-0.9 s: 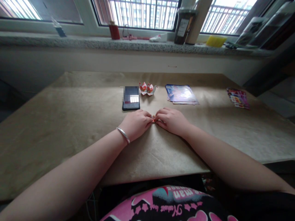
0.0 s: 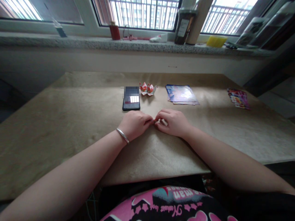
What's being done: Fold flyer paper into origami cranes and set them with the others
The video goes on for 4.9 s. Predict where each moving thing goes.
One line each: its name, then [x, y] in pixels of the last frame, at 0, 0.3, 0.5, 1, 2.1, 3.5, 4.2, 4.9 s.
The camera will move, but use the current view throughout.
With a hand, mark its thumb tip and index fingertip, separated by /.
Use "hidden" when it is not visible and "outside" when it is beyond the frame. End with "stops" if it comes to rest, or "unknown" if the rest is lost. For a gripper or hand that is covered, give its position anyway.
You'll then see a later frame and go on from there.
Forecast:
red and white flyer-paper origami crane: [154, 121] [155, 120] [156, 118] [156, 117] [154, 114] [156, 117] [157, 115] [158, 120]
left hand: [153, 121]/[150, 123] [153, 120]/[150, 120] [153, 117]/[152, 118] [152, 115]/[150, 117] [154, 119]/[156, 120] [155, 125]/[154, 128] [158, 119]/[158, 123] [158, 120]/[157, 117]
right hand: [157, 123]/[157, 122] [158, 121]/[158, 121] [160, 120]/[160, 121] [163, 119]/[163, 120] [158, 121]/[160, 122] [159, 124]/[157, 126] [160, 121]/[157, 126] [158, 123]/[157, 128]

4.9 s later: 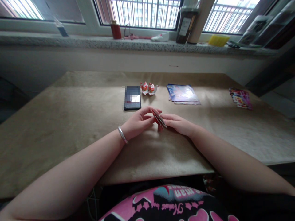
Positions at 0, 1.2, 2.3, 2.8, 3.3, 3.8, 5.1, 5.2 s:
red and white flyer-paper origami crane: [159, 119] [157, 120] [158, 125] [159, 126] [159, 124] [156, 122] [160, 125] [160, 125]
left hand: [160, 119]/[159, 116] [158, 120]/[158, 120] [161, 124]/[159, 125] [161, 126]/[160, 126] [159, 123]/[157, 123] [155, 122]/[159, 117] [161, 120]/[162, 121] [160, 119]/[162, 120]
right hand: [159, 122]/[158, 128] [162, 118]/[160, 116] [160, 123]/[161, 122] [160, 123]/[161, 123] [160, 119]/[162, 117] [161, 119]/[161, 119] [161, 117]/[160, 119] [162, 117]/[160, 118]

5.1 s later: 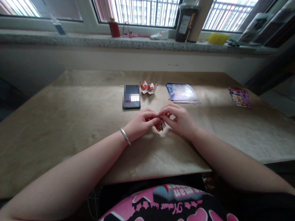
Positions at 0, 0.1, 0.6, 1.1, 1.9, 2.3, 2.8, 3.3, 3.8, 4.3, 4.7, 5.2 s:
red and white flyer-paper origami crane: [159, 125] [159, 125] [159, 123] [158, 123] [157, 122] [155, 120] [155, 118] [154, 114] stops
left hand: [160, 120]/[161, 120] [160, 119]/[161, 120] [159, 118]/[160, 119] [159, 118]/[159, 118] [159, 118]/[158, 120] [158, 116]/[157, 118] [156, 114]/[156, 117] [159, 118]/[157, 116] [157, 116]/[157, 112] [158, 117]/[156, 112] [159, 118]/[156, 114] [159, 119]/[157, 117]
right hand: [161, 117]/[160, 118] [162, 116]/[160, 118] [161, 117]/[160, 119] [161, 117]/[161, 119] [161, 117]/[161, 119] [156, 120]/[159, 120] [156, 118]/[159, 121] [157, 116]/[160, 118] [157, 116]/[159, 115] [156, 117]/[158, 116] [158, 118]/[160, 118] [156, 121]/[159, 120]

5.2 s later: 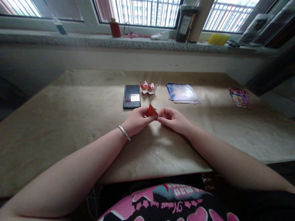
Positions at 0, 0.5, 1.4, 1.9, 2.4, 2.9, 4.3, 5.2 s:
red and white flyer-paper origami crane: [153, 112] [154, 110] [157, 114] [159, 114] [158, 108] [158, 110] [158, 111] [158, 108]
left hand: [159, 118]/[157, 116] [159, 116]/[158, 114] [154, 115]/[151, 112] [153, 115]/[155, 116] [154, 114]/[157, 111] [156, 114]/[157, 109] [158, 114]/[157, 113] [156, 108]/[148, 111]
right hand: [156, 120]/[159, 119] [157, 117]/[161, 118] [160, 111]/[161, 113] [160, 112]/[163, 114] [161, 109]/[162, 111] [159, 112]/[162, 114] [161, 113]/[162, 113] [162, 108]/[166, 112]

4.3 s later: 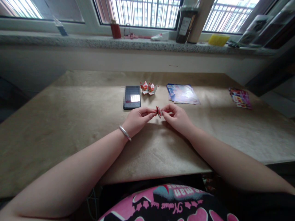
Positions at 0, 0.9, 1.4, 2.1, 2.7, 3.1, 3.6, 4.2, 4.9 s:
left hand: [158, 115]/[157, 114] [156, 109]/[149, 112] [155, 110]/[148, 112] [157, 112]/[150, 113] [158, 114]/[153, 116] [158, 113]/[155, 116] [155, 111]/[155, 112] [158, 113]/[154, 117] [155, 112]/[155, 115]

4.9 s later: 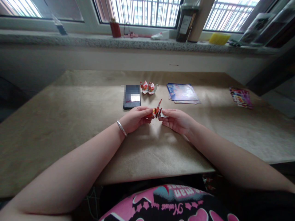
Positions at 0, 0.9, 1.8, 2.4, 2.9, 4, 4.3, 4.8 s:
red and white flyer-paper origami crane: [158, 112] [158, 111] [158, 110] [157, 108] [158, 106] [158, 104] [160, 102] [159, 99]
left hand: [155, 110]/[154, 114] [155, 109]/[155, 113] [152, 106]/[154, 111] [152, 106]/[153, 110] [152, 104]/[154, 108] stops
right hand: [160, 112]/[159, 112] [162, 111]/[160, 109] [160, 110]/[160, 112] [161, 107]/[161, 112] [163, 105]/[160, 107] [169, 101]/[172, 107] [171, 98]/[173, 105] [174, 99]/[173, 103]

